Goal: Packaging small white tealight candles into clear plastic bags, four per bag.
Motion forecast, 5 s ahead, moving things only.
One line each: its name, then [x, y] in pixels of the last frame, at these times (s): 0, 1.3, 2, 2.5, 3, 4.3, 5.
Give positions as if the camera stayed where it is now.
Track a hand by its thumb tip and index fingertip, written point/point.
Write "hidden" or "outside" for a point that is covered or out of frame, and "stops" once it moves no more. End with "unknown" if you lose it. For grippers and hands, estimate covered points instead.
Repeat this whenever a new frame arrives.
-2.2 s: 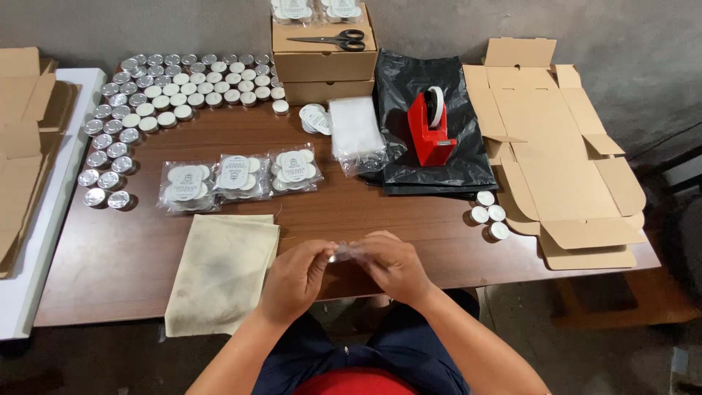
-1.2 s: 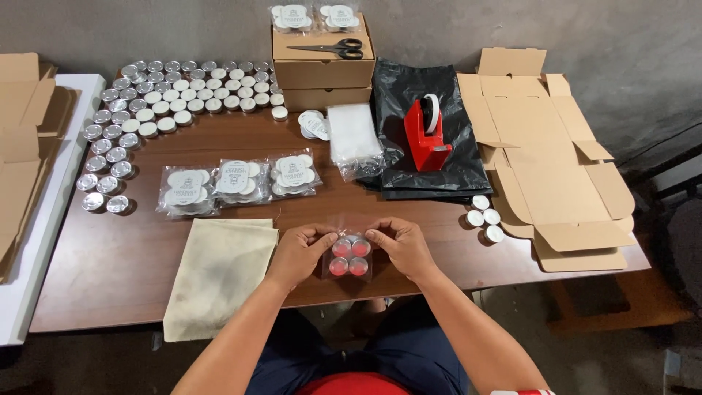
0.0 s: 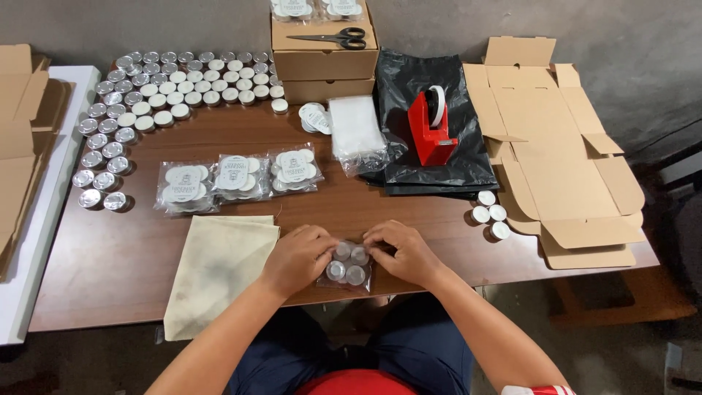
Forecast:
left hand: [331, 250]/[336, 246] [353, 287]/[353, 273] [356, 286]/[353, 270] [356, 285]/[353, 268] [355, 285]/[350, 270] [353, 284]/[341, 277] [350, 285]/[336, 279]
right hand: [370, 247]/[365, 244] [377, 273]/[371, 275] [445, 131]/[439, 141] [448, 151]/[447, 159] [433, 180]/[429, 179] [363, 280]/[376, 274] [355, 279]/[351, 235]

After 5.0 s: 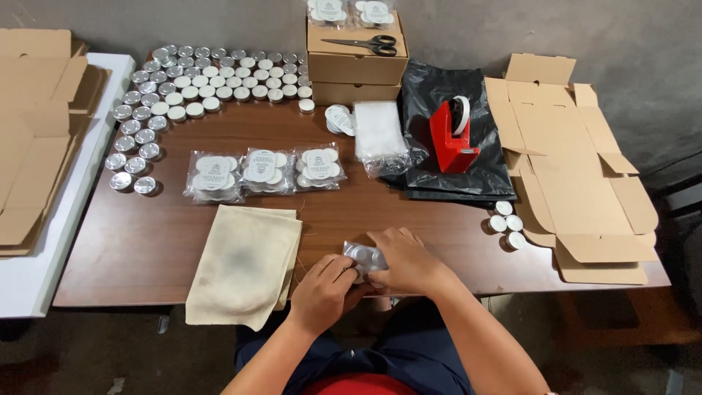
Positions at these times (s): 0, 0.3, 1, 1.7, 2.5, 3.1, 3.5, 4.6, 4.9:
clear bag of four tealights: [364, 260] [364, 238] [313, 164] stops
clear plastic bag: hidden hidden hidden hidden [374, 135] [376, 262] [376, 247] [366, 235] [366, 232]
left hand: [368, 281]/[354, 275] [368, 281]/[339, 268] [364, 275]/[350, 268] [362, 275]/[351, 265] [363, 277]/[352, 266] [381, 299]/[347, 231] [367, 271]/[370, 271] [378, 280]/[363, 252] [366, 270]/[371, 252]
right hand: [370, 277]/[368, 235] [364, 236]/[364, 230] [314, 198]/[309, 137] [315, 204]/[318, 145] [387, 150]/[391, 163] [400, 264]/[392, 262] [394, 240]/[398, 212] [386, 254]/[385, 248] [394, 257]/[388, 247]

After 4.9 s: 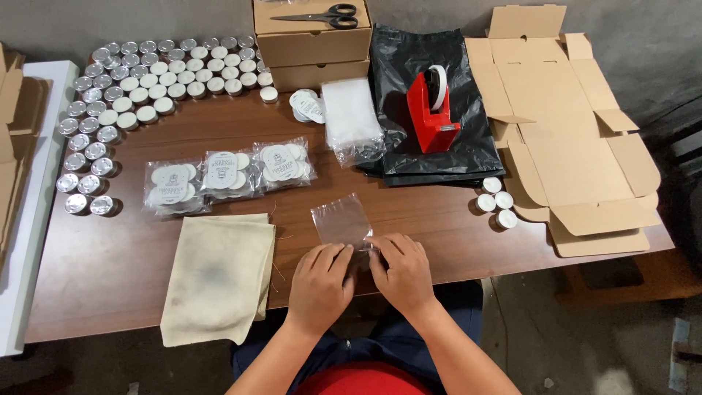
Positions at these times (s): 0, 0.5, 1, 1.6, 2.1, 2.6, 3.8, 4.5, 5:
white tealight candle: [507, 219] [507, 219] [501, 221] [364, 282] [364, 271] [369, 268] [337, 209] stops
white tealight candle: [486, 202] [486, 202] [486, 202] [486, 202] [486, 202] [486, 202] [482, 202] [359, 265] [320, 216]
left hand: [347, 268]/[350, 249] [347, 262]/[344, 262] [348, 264]/[345, 264] [346, 262]/[343, 267] [348, 260]/[345, 264] [348, 260]/[346, 266] [344, 262]/[349, 266] [348, 260]/[347, 260] [346, 261]/[345, 261]
right hand: [375, 251]/[368, 241] [373, 253]/[370, 245] [487, 239]/[496, 224] [381, 273]/[380, 275] [361, 281]/[371, 276] [367, 275]/[371, 269] [475, 215]/[484, 199] [362, 274]/[365, 264] [387, 274]/[390, 263]

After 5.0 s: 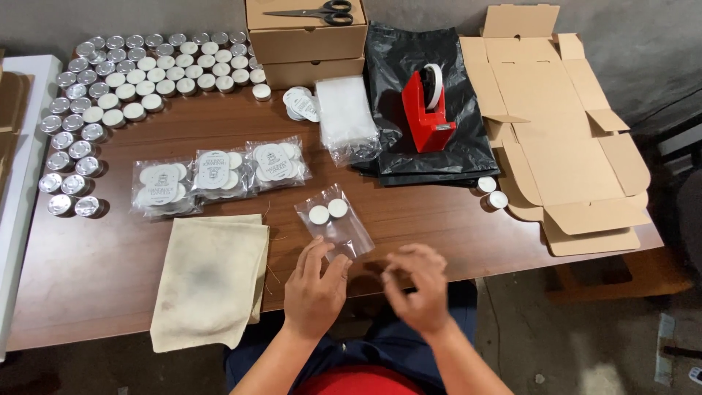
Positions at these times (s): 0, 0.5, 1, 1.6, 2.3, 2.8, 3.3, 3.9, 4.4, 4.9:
clear plastic bag: [335, 224] [333, 224] [334, 223] [335, 222] [330, 225] [328, 227] [327, 226] [324, 230] stops
white tealight candle: [497, 200] [450, 230] [362, 255] [334, 224] stops
white tealight candle: [486, 184] [486, 184] [486, 184] [486, 184] [355, 267] [340, 254] [304, 237] stops
white printed paper label: hidden hidden hidden hidden hidden hidden hidden [302, 109] [302, 106] [325, 196]
left hand: [344, 260]/[343, 260] [345, 259]/[341, 260] [345, 258]/[340, 260] [346, 258]/[340, 263] [341, 259]/[337, 261] [328, 261]/[337, 261] [335, 263]/[335, 262] [319, 267]/[326, 265] [319, 270]/[323, 269] [327, 266]/[325, 260]
right hand: [385, 273]/[388, 262] [450, 241]/[456, 224] [363, 273]/[368, 262] [417, 240]/[423, 238] [359, 277]/[361, 273] [357, 271]/[358, 239] [361, 274]/[358, 262] [314, 127]/[310, 108] [322, 118]/[314, 123] [352, 181]/[339, 184]

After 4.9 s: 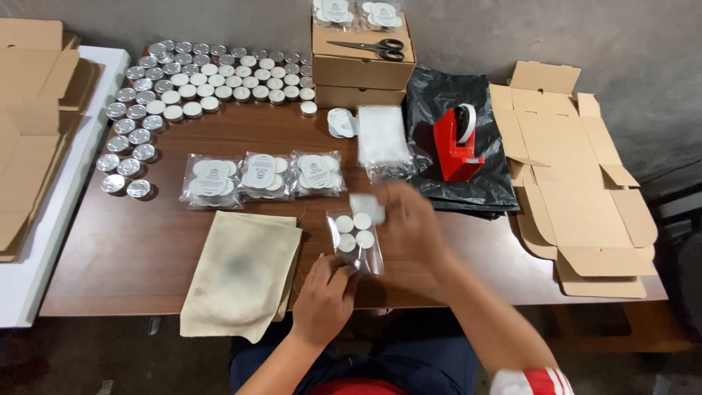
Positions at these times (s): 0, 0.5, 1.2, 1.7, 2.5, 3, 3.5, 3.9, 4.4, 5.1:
clear plastic bag: [355, 239] [359, 242] [351, 235] [345, 233] [344, 236] [345, 237] [346, 238] [351, 241] [352, 241] [368, 281]
white tealight candle: [344, 224] [344, 224] [344, 224] [344, 224] [344, 224] [344, 224] [344, 224] [344, 224] [344, 224] [358, 260]
white tealight candle: [347, 242] [347, 242] [347, 242] [347, 242] [347, 242] [347, 242] [347, 242] [347, 242] [347, 242] [356, 259]
white printed paper label: [367, 208] [369, 281] [356, 253] [358, 249] [354, 238] [350, 232] [349, 230] [353, 231] [353, 231] hidden
left hand: [355, 276]/[354, 270] [358, 275]/[353, 270] [358, 273]/[354, 270] [354, 271]/[355, 267] [354, 274]/[354, 271] [355, 276]/[353, 275] [353, 274]/[349, 273] [355, 293]/[352, 268] [347, 277]/[347, 272] [373, 297]/[369, 267]
right hand: [391, 199]/[377, 200] [378, 283]/[375, 288] [373, 279]/[364, 267] [366, 266]/[366, 260] [366, 262]/[369, 233] [369, 246]/[364, 232] [373, 253]/[371, 238] [386, 281]/[376, 260] [375, 272]/[374, 256] [395, 263]/[389, 259]

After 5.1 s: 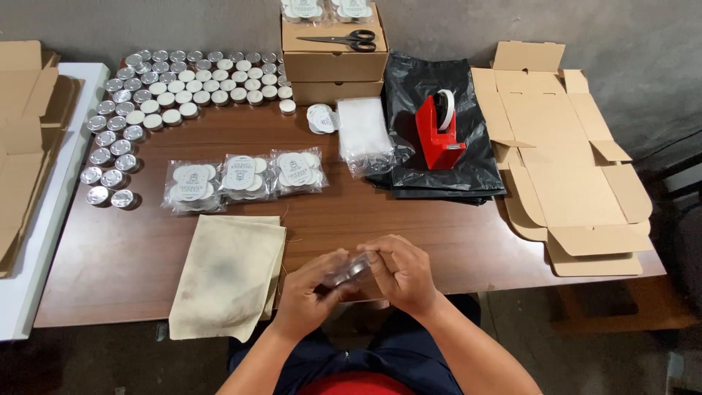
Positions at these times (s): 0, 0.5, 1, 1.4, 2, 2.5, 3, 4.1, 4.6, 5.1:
clear plastic bag: [346, 273] [357, 264] [354, 262] [359, 273] [357, 277] [356, 275] [355, 277] [353, 277] [349, 271] [350, 272]
white tealight candle: [334, 256] [349, 279] [347, 272] [349, 283] hidden hidden hidden hidden hidden hidden
white tealight candle: [333, 253] [342, 262] [339, 254] [344, 264] [344, 265] hidden hidden hidden hidden hidden
left hand: [354, 289]/[348, 260] [340, 244]/[346, 244] [324, 243]/[337, 239] [333, 271]/[338, 255] [361, 301]/[358, 279] [360, 296]/[357, 275] [359, 296]/[356, 275] [356, 293]/[354, 276] [356, 294]/[347, 282] [356, 293]/[348, 279]
right hand: [369, 254]/[365, 251] [379, 231]/[372, 229] [376, 238]/[370, 237] [380, 259]/[375, 256] [379, 270]/[377, 267] [424, 233]/[410, 222] [454, 134]/[451, 146] [412, 217]/[414, 218] [362, 270]/[365, 269] [361, 277]/[374, 272]

